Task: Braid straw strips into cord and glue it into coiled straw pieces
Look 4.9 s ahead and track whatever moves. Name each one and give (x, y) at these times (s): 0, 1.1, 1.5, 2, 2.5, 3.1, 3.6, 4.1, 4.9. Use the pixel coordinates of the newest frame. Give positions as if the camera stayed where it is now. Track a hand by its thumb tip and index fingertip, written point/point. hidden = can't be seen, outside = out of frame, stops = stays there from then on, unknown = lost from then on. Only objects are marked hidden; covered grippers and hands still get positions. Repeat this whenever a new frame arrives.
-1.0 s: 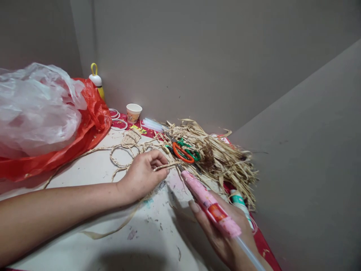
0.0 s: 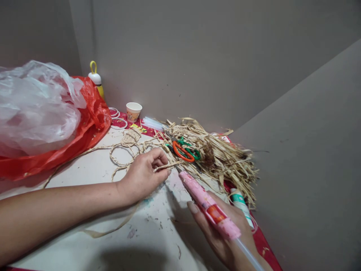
pink hot glue gun: hidden (208, 206) (211, 206) (211, 209) (206, 198) (189, 185) stops
braided straw cord with coiled end: (169, 166) (173, 169) (173, 168) (173, 167) (168, 157) (184, 180) (200, 203) (206, 210) (210, 220)
left hand: (167, 173)/(166, 168) (174, 172)/(170, 171) (175, 170)/(171, 167) (174, 170)/(169, 166) (166, 159)/(163, 156) (181, 181)/(184, 174) (192, 200)/(198, 194) (201, 217)/(209, 210) (208, 223)/(204, 220)

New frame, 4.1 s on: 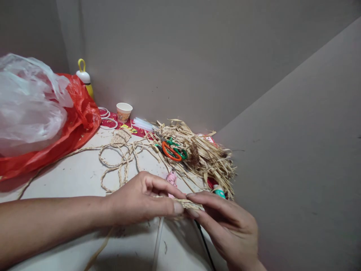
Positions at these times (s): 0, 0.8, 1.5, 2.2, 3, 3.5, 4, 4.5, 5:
braided straw cord with coiled end: (187, 205) (191, 214) (184, 213) (180, 197) (181, 202) (179, 203) (179, 203) (182, 205) (182, 205)
left hand: (183, 211)/(190, 205) (188, 216)/(186, 214) (183, 206)/(174, 216) (179, 200)/(175, 197) (182, 208)/(176, 204) (181, 207)/(176, 204) (185, 216)/(175, 204) (185, 205)/(179, 206) (187, 206)/(176, 204)
right hand: (189, 209)/(191, 200) (191, 216)/(190, 210) (188, 212)/(182, 205) (185, 204)/(186, 197) (183, 210)/(182, 196) (181, 207)/(180, 200) (183, 206)/(183, 199) (186, 208)/(185, 201) (182, 214)/(180, 192)

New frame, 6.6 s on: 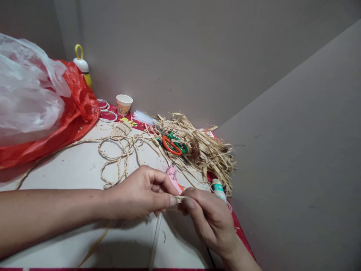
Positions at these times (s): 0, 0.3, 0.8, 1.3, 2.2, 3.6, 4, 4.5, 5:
braided straw cord with coiled end: (180, 199) (183, 197) (179, 193) (182, 198) (179, 195) (171, 196) (171, 196) (174, 200) (174, 198)
left hand: (182, 205)/(179, 203) (181, 201)/(178, 200) (178, 185)/(181, 173) (176, 202)/(182, 207) (176, 192)/(172, 194) (182, 190)/(181, 189) (176, 192)/(175, 189) (175, 193)/(175, 190) (181, 189)/(178, 189)
right hand: (186, 200)/(183, 214) (220, 197)/(178, 201) (186, 189)/(187, 213) (181, 186)/(184, 213) (177, 201)/(175, 190) (172, 197)/(173, 199) (169, 197)/(170, 199) (175, 197)/(176, 205) (175, 195)/(173, 201)

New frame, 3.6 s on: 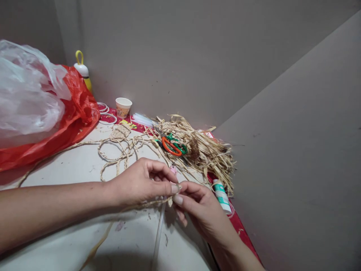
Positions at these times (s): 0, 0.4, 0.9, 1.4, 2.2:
pink hot glue gun: (174, 172) (174, 172) (174, 172) (174, 172) (168, 185)
braided straw cord with coiled end: (172, 196) (172, 196) (175, 199) (175, 198) (147, 156)
left hand: (183, 189)/(181, 188) (176, 192)/(176, 189) (176, 193)/(175, 190) (181, 188)/(178, 188) (155, 145)/(157, 139)
right hand: (173, 197)/(174, 199) (170, 197)/(171, 200) (176, 197)/(177, 205) (175, 194)/(174, 201) (186, 200)/(173, 176)

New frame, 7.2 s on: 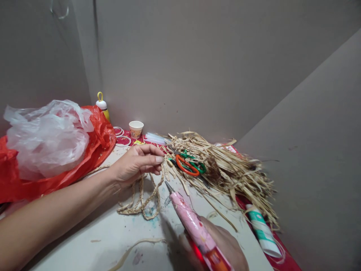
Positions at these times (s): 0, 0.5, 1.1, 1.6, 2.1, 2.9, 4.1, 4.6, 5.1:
pink hot glue gun: (196, 229) (187, 204) (186, 197) stops
braided straw cord with coiled end: (164, 172) (160, 174) (183, 227) (186, 219) (185, 219) (193, 211) (191, 207) (193, 210) (193, 217)
left hand: (165, 160)/(162, 156) (165, 162)/(160, 160) (191, 217)/(185, 209) (192, 217)/(187, 215) (191, 216)/(186, 212) (191, 219)/(195, 225) (186, 214)/(194, 218) (186, 212)/(196, 212) (181, 215)/(197, 225)
right hand: (189, 238)/(187, 244) (192, 211)/(196, 212) (181, 224)/(182, 226) (186, 218)/(188, 222) (189, 215)/(186, 219) (197, 210)/(192, 214) (194, 207)/(189, 210) (216, 214)/(197, 201) (197, 213)/(194, 213)

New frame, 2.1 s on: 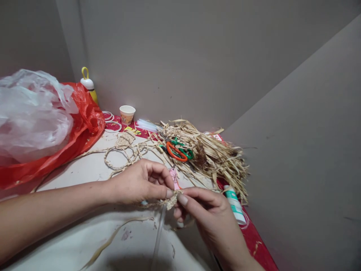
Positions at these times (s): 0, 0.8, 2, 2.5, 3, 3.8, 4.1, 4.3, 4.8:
braided straw cord with coiled end: (173, 199) (180, 192) (178, 188) (181, 190) (180, 197) (185, 195) (184, 199) (186, 200) (188, 202)
left hand: (179, 196)/(174, 193) (179, 198)/(182, 204) (174, 194)/(181, 198) (174, 193)/(183, 193) (169, 196)/(184, 203) (180, 200)/(182, 198) (181, 194)/(180, 197) (180, 198)/(181, 200) (183, 204)/(184, 206)
right hand: (177, 195)/(173, 199) (184, 190)/(179, 194) (182, 188)/(177, 191) (202, 193)/(185, 183) (184, 194)/(181, 193) (184, 202)/(184, 190) (182, 206)/(183, 193) (185, 205)/(187, 198) (185, 209)/(188, 194)

